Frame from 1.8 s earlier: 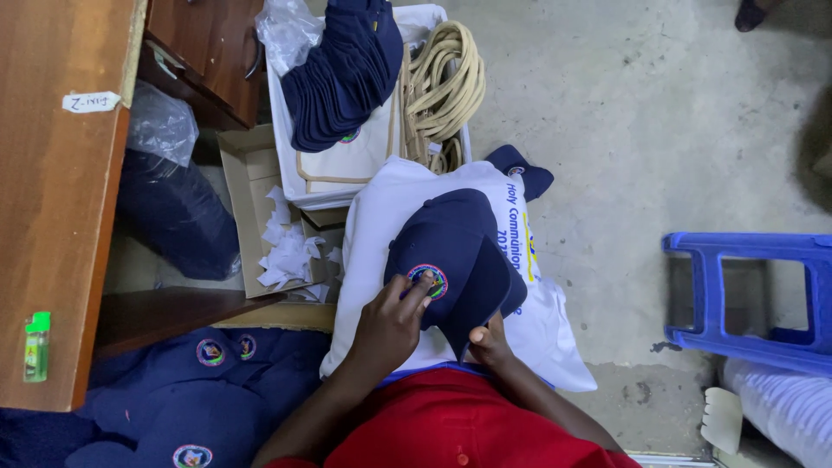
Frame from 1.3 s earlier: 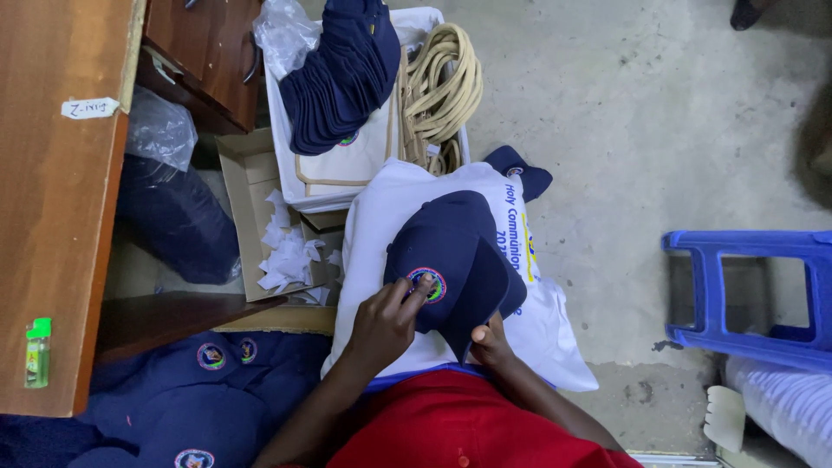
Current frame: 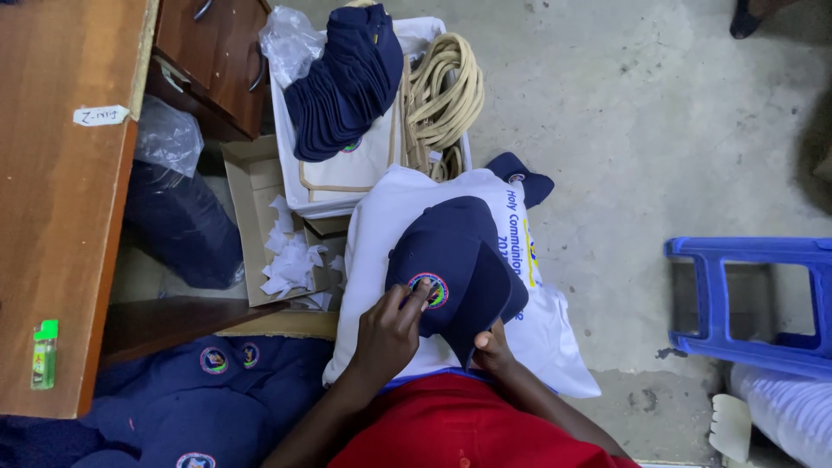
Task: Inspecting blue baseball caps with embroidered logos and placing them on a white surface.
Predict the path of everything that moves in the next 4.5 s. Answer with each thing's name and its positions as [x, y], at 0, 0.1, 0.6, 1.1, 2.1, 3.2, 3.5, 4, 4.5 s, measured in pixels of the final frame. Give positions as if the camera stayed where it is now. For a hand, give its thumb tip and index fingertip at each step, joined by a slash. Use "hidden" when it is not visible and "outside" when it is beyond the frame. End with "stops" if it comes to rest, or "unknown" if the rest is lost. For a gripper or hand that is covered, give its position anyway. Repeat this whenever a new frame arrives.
purple thread snips: [421, 299] [421, 298] [420, 299] [419, 300] [415, 298] [420, 297] [417, 294] [426, 342] [436, 325]
left hand: [420, 305]/[429, 285] [418, 304]/[429, 285] [422, 307]/[429, 285] [418, 311]/[427, 283] [419, 304]/[423, 282] [419, 304]/[430, 284] [419, 297]/[424, 277] [447, 341]/[471, 327] [449, 321]/[465, 302]
right hand: [472, 336]/[470, 275] [474, 334]/[471, 277] [472, 335]/[468, 273] [475, 335]/[464, 274] [479, 328]/[471, 276] [480, 319]/[471, 266] [484, 316]/[471, 272] [497, 301]/[465, 277] [500, 304]/[460, 289]

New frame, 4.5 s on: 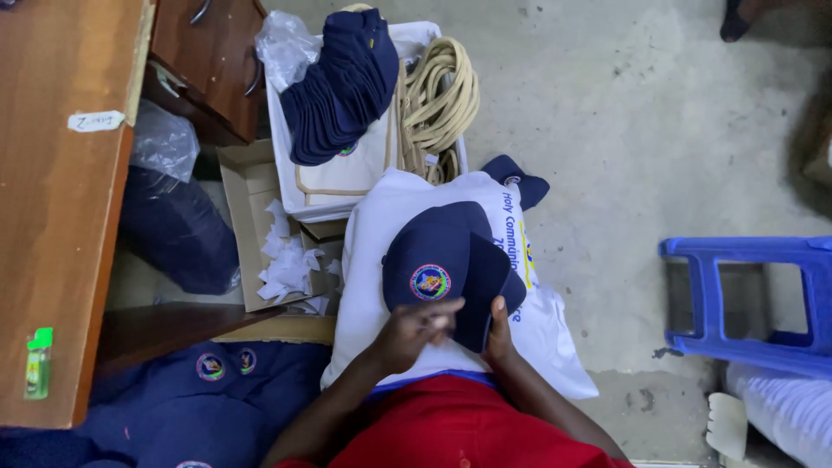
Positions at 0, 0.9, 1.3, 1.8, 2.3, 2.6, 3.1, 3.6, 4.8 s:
purple thread snips: [432, 325] [395, 297] [405, 289] [406, 289] [407, 288] [415, 290] stops
left hand: [445, 321]/[461, 302] [397, 306]/[400, 273] [410, 297]/[399, 261] [409, 294]/[404, 268] [406, 292]/[405, 268] [417, 299]/[414, 272] stops
right hand: [495, 304]/[456, 289] [493, 300]/[462, 277] [501, 297]/[469, 277] [496, 298]/[464, 275] [494, 297]/[461, 271] [490, 300]/[458, 277] stops

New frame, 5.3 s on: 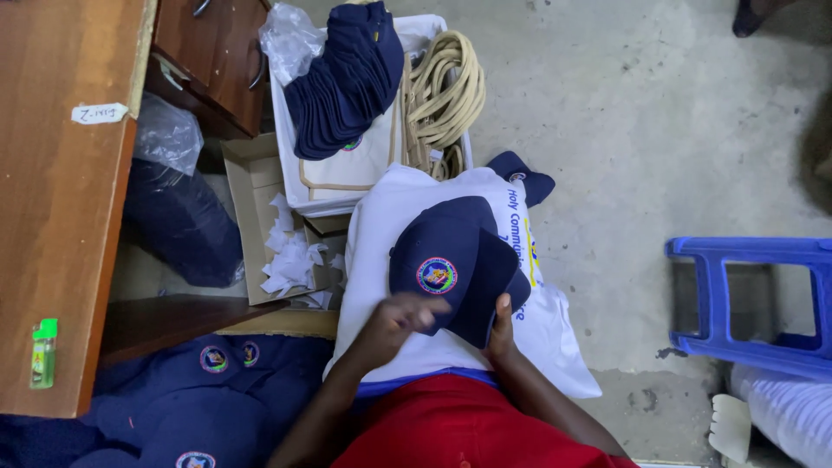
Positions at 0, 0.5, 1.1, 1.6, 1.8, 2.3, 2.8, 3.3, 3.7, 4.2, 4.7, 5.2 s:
purple thread snips: hidden hidden [403, 278] [412, 282] [413, 282] [413, 282] [415, 282] [410, 284] [409, 283] [417, 285] [424, 280] [391, 269]
left hand: [436, 317]/[444, 317] [418, 319]/[445, 297] [401, 288]/[404, 256] [408, 291]/[416, 268] [408, 291]/[416, 269] [409, 293]/[417, 272] [408, 293]/[415, 271] [408, 290]/[417, 270] [408, 291]/[416, 270] [417, 292]/[421, 270] [423, 287]/[423, 264] [395, 273]/[360, 235]

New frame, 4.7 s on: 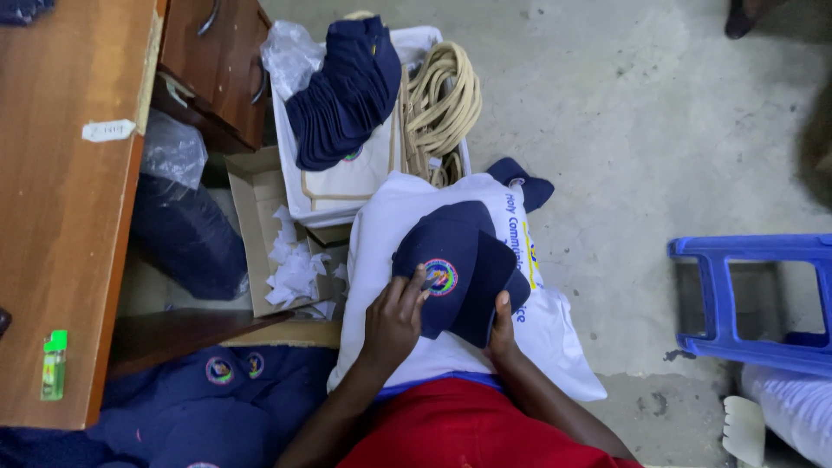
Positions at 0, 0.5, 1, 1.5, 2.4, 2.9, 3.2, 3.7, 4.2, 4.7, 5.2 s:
navy baseball cap with embroidered logo: [454, 269] [460, 274] [455, 284] [401, 299] [92, 461] stops
navy baseball cap with embroidered logo: [520, 289] [520, 289] [520, 289] [520, 289] [455, 266] [464, 264] [465, 258] [473, 271] [465, 268] stops
purple thread snips: [425, 285] [392, 275] [353, 283] [316, 290] [122, 425] [303, 311] [390, 256] [395, 279] [429, 297] [439, 300] [442, 300]
left hand: [424, 292]/[423, 268] [396, 279]/[361, 242] [406, 279]/[404, 250] [328, 279]/[330, 273] [91, 434]/[97, 407] [420, 246]/[423, 222] [403, 248]/[410, 221] [404, 271]/[407, 244] [445, 297]/[422, 254] [449, 307]/[440, 278] [446, 307]/[439, 279]
right hand: [501, 295]/[466, 272] [508, 296]/[473, 273] [521, 291]/[491, 270] [505, 293]/[493, 273] [488, 291]/[487, 277] [506, 279]/[523, 263] [529, 270]/[512, 256] [530, 299]/[493, 278] [492, 319]/[471, 276] [489, 336]/[469, 283] [490, 338]/[472, 280]

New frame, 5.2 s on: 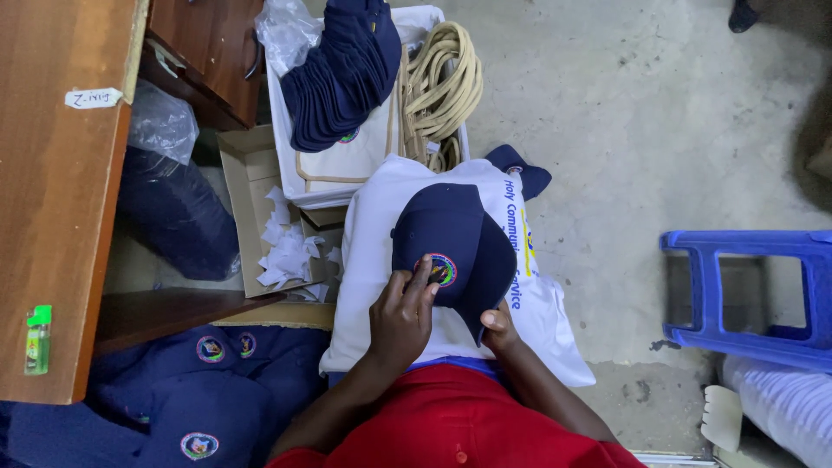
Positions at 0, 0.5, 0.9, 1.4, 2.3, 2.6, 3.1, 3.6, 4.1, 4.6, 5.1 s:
right hand: [478, 319]/[462, 261] [481, 317]/[459, 262] [476, 320]/[461, 264] [472, 315]/[459, 262] [470, 313]/[455, 260] [469, 316]/[452, 262] [464, 314]/[452, 264] [468, 310]/[453, 259] [464, 312]/[448, 260] [452, 319]/[446, 261] [456, 325]/[449, 271]

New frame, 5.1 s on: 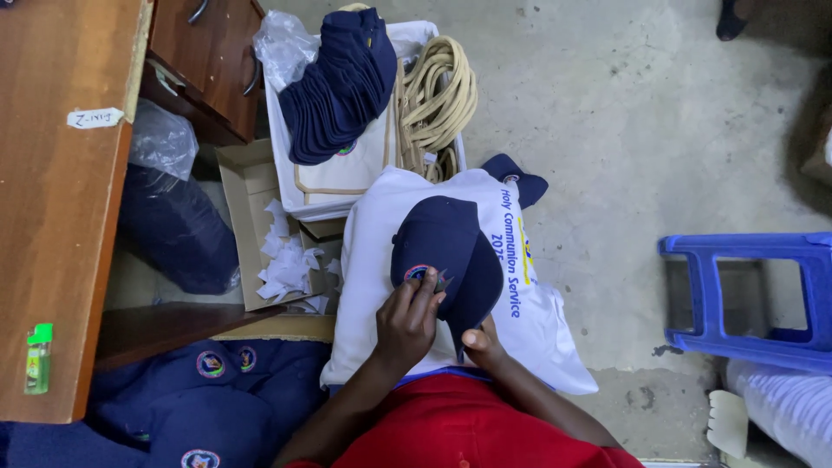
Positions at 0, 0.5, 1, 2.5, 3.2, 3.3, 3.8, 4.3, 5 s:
navy baseball cap with embroidered logo: [447, 266] [453, 269] [455, 269] [454, 265] [468, 267] [461, 269] [457, 270] [454, 266] [464, 259]
purple thread snips: [439, 285] [438, 288] [415, 303] hidden hidden [453, 329] [456, 334] [448, 321] [443, 330]
left hand: [444, 292]/[436, 269] [440, 291]/[439, 273] [444, 307]/[433, 267] [423, 301]/[445, 274] [430, 301]/[444, 274] [450, 314]/[472, 290] [451, 312]/[474, 293] [436, 304]/[460, 282] [434, 311]/[458, 290]
right hand: [460, 337]/[452, 282] [470, 330]/[455, 278] [481, 323]/[460, 277] [488, 317]/[470, 272] [533, 298]/[502, 259] [531, 304]/[500, 265] [519, 313]/[485, 282] [493, 322]/[469, 278] [503, 326]/[482, 282]

